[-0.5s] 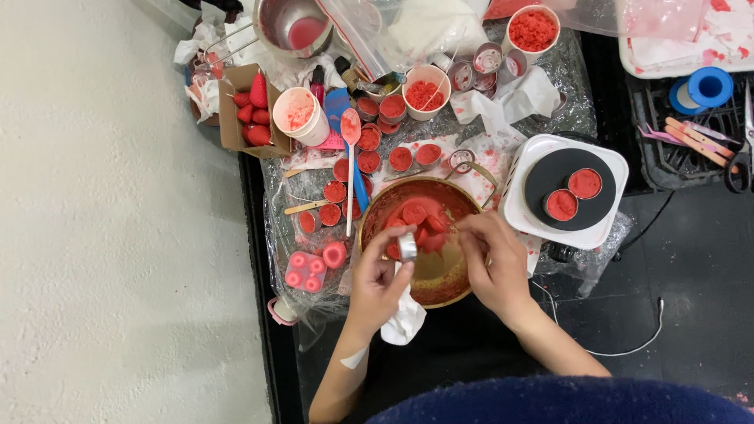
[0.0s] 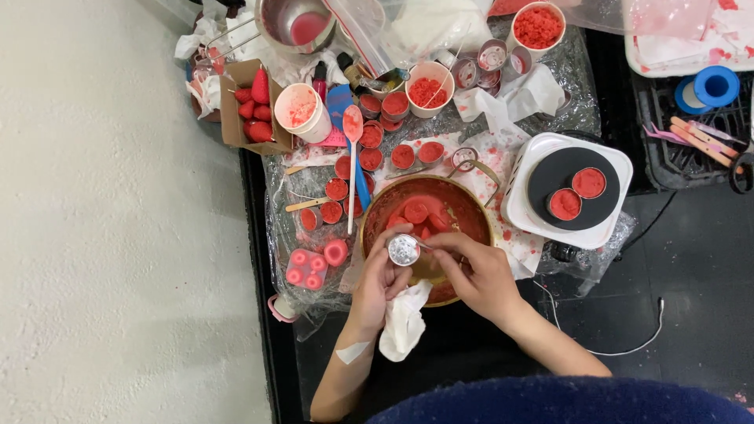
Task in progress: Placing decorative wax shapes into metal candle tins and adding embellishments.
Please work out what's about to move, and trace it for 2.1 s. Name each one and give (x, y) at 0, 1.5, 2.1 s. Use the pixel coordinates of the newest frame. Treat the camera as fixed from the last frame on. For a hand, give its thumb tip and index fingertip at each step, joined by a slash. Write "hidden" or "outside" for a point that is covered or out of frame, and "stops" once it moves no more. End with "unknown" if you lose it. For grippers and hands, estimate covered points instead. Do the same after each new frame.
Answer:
crumpled white tissue: (404, 322) (428, 316) (426, 317)
left hand: (383, 248)/(408, 228) (414, 252)/(404, 228) (421, 255)/(408, 223)

